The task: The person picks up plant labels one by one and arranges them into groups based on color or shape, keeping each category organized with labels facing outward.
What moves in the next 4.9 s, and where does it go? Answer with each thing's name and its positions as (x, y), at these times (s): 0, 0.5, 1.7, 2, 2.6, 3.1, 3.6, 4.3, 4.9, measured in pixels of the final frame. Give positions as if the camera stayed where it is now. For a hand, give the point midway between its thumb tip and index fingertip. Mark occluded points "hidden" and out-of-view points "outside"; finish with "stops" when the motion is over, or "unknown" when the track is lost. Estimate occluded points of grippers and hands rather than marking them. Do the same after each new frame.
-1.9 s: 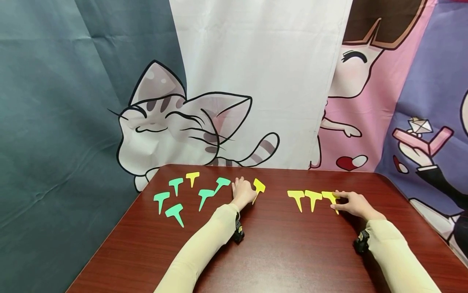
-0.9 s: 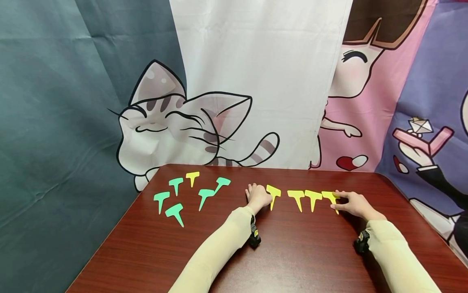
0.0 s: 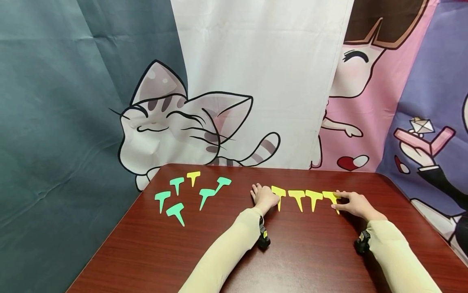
left hand: (273, 200) (275, 201) (275, 202) (274, 202) (263, 189) (251, 181) (235, 179) (213, 178) (198, 183)

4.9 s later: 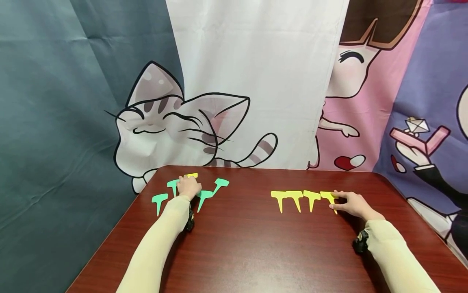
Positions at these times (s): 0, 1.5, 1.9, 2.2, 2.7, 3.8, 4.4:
yellow T-shaped plant label: (191, 177) (191, 177) (192, 176) (192, 177) (192, 176) (194, 174) (200, 172)
left hand: (195, 185) (184, 180) (184, 181) (184, 181) (185, 183) (190, 183) (194, 183)

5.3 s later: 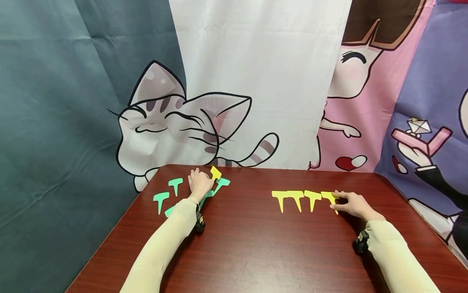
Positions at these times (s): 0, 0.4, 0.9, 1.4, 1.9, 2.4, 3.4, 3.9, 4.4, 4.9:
yellow T-shaped plant label: (215, 175) (224, 178) (234, 183) (242, 187) (249, 189) (255, 191) (263, 193) stops
left hand: (209, 184) (217, 186) (226, 191) (233, 197) (243, 200) (251, 203) (260, 205) stops

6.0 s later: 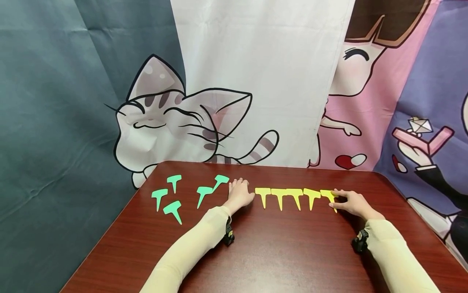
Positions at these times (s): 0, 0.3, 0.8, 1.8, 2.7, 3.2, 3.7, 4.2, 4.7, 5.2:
left hand: (251, 189) (247, 186) (243, 186) (223, 190) (204, 197) (199, 201) stops

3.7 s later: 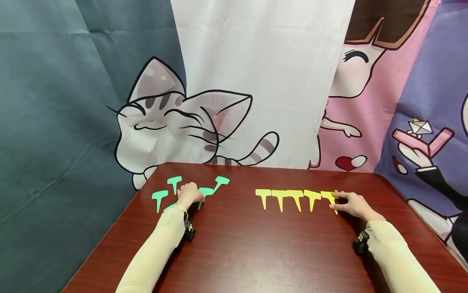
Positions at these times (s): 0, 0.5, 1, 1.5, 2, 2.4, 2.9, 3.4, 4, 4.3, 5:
green T-shaped plant label: (205, 194) (205, 194) (205, 193) (206, 192) (206, 192) (204, 191) (211, 189) (227, 190) (250, 196) (263, 199) (293, 208)
left hand: (199, 200) (199, 201) (199, 201) (199, 200) (198, 200) (198, 199) (204, 199) (218, 198) (242, 205) (256, 208) (284, 216)

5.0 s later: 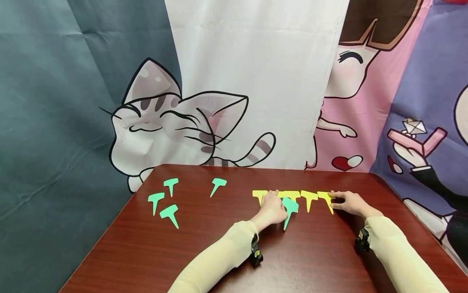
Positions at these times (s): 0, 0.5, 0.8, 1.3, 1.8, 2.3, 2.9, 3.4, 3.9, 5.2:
green T-shaped plant label: (290, 208) (308, 217) (314, 220) (323, 223) (331, 225) (335, 226) stops
left hand: (280, 217) (300, 223) (309, 226) (319, 228) (330, 231) (335, 231) (337, 233) (336, 232) (322, 219) (250, 180)
right hand: (330, 201) (330, 202) (331, 201) (330, 201) (331, 200) (330, 201) (330, 201) (330, 201) (330, 201) (341, 216)

